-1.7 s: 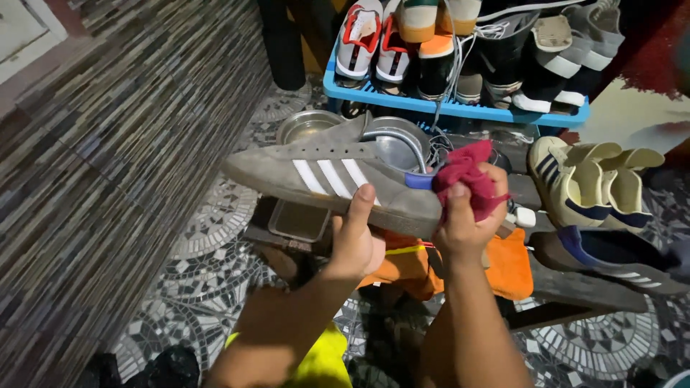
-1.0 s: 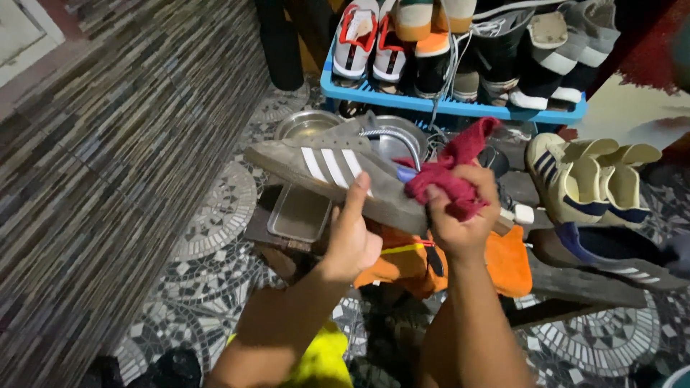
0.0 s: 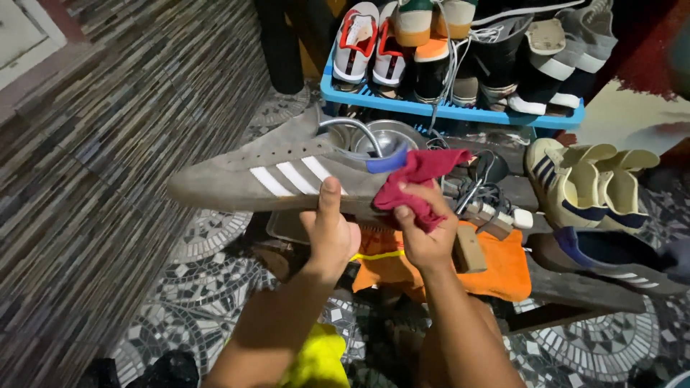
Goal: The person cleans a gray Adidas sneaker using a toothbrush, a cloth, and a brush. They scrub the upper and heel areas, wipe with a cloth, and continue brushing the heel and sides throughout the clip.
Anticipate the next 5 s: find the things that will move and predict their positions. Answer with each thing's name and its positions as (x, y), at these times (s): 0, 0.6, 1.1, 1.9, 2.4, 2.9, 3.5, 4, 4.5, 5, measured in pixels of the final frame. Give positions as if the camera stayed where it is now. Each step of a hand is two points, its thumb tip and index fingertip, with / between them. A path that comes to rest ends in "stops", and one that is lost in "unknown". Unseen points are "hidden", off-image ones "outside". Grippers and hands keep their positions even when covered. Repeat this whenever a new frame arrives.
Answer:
gray Adidas sneaker with blue heel: (296, 172) (286, 206) (287, 233) (310, 248) (280, 219) (274, 171) (325, 163) (351, 173) (334, 177) (337, 178)
red cloth: (415, 185) (412, 185) (393, 205) (399, 205) (410, 215) (394, 349) (399, 368) stops
left hand: (334, 174)/(314, 207) (354, 195)/(346, 204) (356, 207)/(366, 187) (371, 208)/(379, 187) (359, 207)/(343, 180) (310, 180)/(315, 182) (289, 159)/(344, 149) (323, 162)/(370, 163) (323, 172)/(348, 150) (337, 192)/(312, 146)
right hand: (397, 203)/(398, 188) (394, 197)/(399, 182) (388, 213)/(383, 201) (385, 209)/(389, 194) (416, 233)/(413, 208) (410, 303)/(370, 299) outside (470, 339)/(472, 297) (309, 250)/(354, 156) (364, 198)/(381, 155)

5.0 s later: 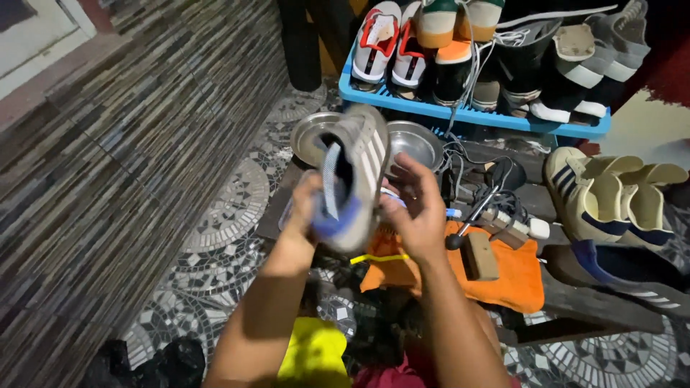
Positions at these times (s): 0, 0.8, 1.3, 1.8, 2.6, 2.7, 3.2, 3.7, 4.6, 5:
gray Adidas sneaker with blue heel: (351, 178) (386, 153) (401, 151) (343, 159) (327, 159) (328, 159) (329, 160) (333, 159) (329, 161) (324, 161)
wooden brush with yellow bristles: (390, 227) (390, 227) (390, 227) (390, 227) (384, 196) (399, 168) (393, 131) (389, 133) (405, 123) (407, 137)
left hand: (351, 192)/(328, 145) (369, 202)/(382, 187) (387, 195)/(377, 133) (300, 153)/(332, 138) (271, 152)/(315, 136) (274, 154)/(311, 137) (286, 149)/(317, 138) (286, 142)/(321, 135) (280, 147)/(318, 136) (274, 149)/(313, 137)
right hand: (378, 199)/(398, 157) (417, 182)/(423, 151) (407, 195)/(420, 173) (457, 179)/(453, 174) (400, 209)/(402, 195) (417, 184)/(422, 168) (411, 149)/(414, 135) (407, 153)/(410, 141) (417, 131)/(428, 134) (423, 141)/(430, 142)

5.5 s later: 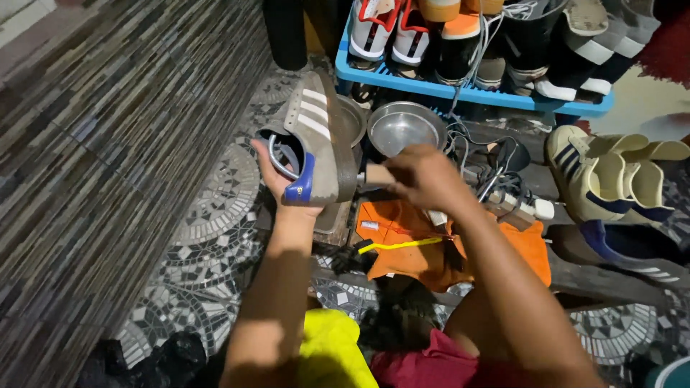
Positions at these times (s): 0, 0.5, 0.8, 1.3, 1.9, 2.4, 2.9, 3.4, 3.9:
gray Adidas sneaker with blue heel: (315, 140) (317, 148) (334, 149) (333, 153) (339, 148) (351, 156) (349, 157) (354, 161) (360, 162)
wooden brush with yellow bristles: (381, 175) (373, 200) (385, 193) (462, 88) (434, 111) (443, 147) (408, 185) (411, 174) (397, 202)
left hand: (255, 136)/(302, 115) (269, 137)/(309, 117) (296, 138)/(330, 123) (300, 138)/(332, 122) (308, 128)/(342, 123) (321, 128)/(353, 136) (341, 129)/(359, 141) (340, 127)/(358, 140) (344, 138)/(377, 144)
right hand: (394, 187)/(390, 167) (388, 206)/(382, 187) (390, 203)/(380, 182) (446, 103)/(451, 101) (432, 120)/(443, 103) (479, 152)/(464, 120) (399, 224)/(404, 202) (395, 212)/(405, 198) (385, 228)/(402, 214)

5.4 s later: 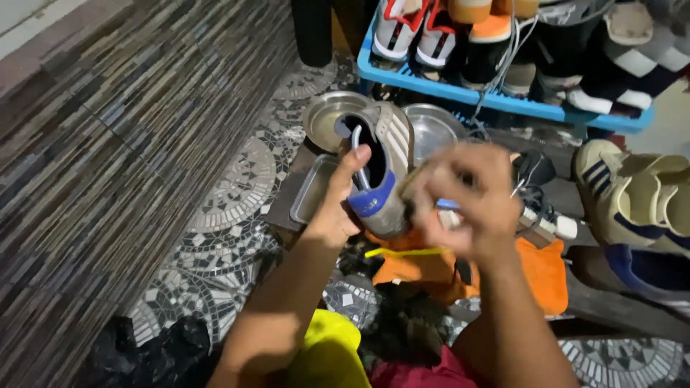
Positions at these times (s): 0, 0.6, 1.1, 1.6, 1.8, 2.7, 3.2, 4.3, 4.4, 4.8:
gray Adidas sneaker with blue heel: (379, 169) (380, 164) (386, 159) (394, 173) (393, 172) (395, 176) (398, 178) (391, 177) (392, 177) (393, 170)
wooden brush with yellow bristles: (424, 189) (427, 194) (409, 208) (439, 186) (433, 193) (427, 209) (444, 196) (421, 181) (429, 177) (406, 206)
left hand: (351, 172)/(386, 159) (346, 203)/(367, 144) (376, 190)/(377, 143) (379, 151)/(423, 169) (376, 152)/(415, 154) (378, 155)/(410, 172) (378, 159)/(415, 157) (379, 151)/(406, 158) (380, 149)/(407, 154) (380, 146)/(412, 155)
right hand: (409, 206)/(419, 181) (405, 215)/(411, 195) (393, 231)/(402, 206) (428, 204)/(429, 176) (414, 218)/(418, 198) (418, 233)/(417, 214) (431, 212)/(432, 191) (405, 207)/(420, 195) (413, 207)/(426, 190) (403, 228)/(415, 216)

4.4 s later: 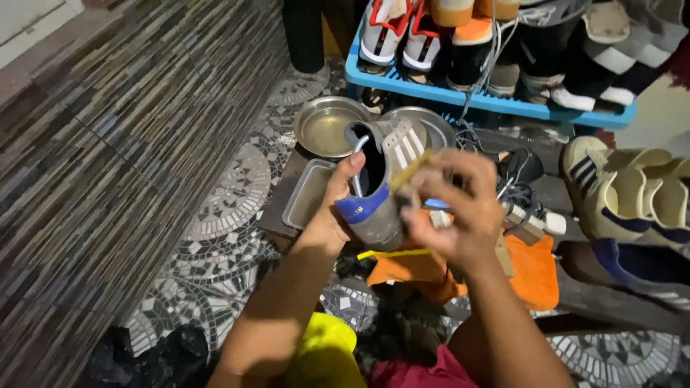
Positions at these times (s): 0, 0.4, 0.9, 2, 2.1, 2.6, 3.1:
gray Adidas sneaker with blue heel: (379, 181) (380, 174) (359, 167) (382, 175) (385, 181) (380, 193) (384, 198)
wooden brush with yellow bristles: (414, 180) (393, 209) (394, 212) (410, 204) (423, 187) (418, 202) (427, 194)
left hand: (367, 154)/(393, 158) (367, 151)/(398, 159) (339, 140)/(383, 143) (363, 152)/(406, 159) (368, 154)/(409, 157) (367, 158)/(411, 166) (373, 164)/(406, 174)
right hand: (399, 209)/(412, 192) (390, 230)/(402, 219) (391, 241)/(406, 235) (411, 228)/(419, 200) (415, 210)/(423, 186) (419, 220)/(415, 201) (422, 209)/(423, 186)

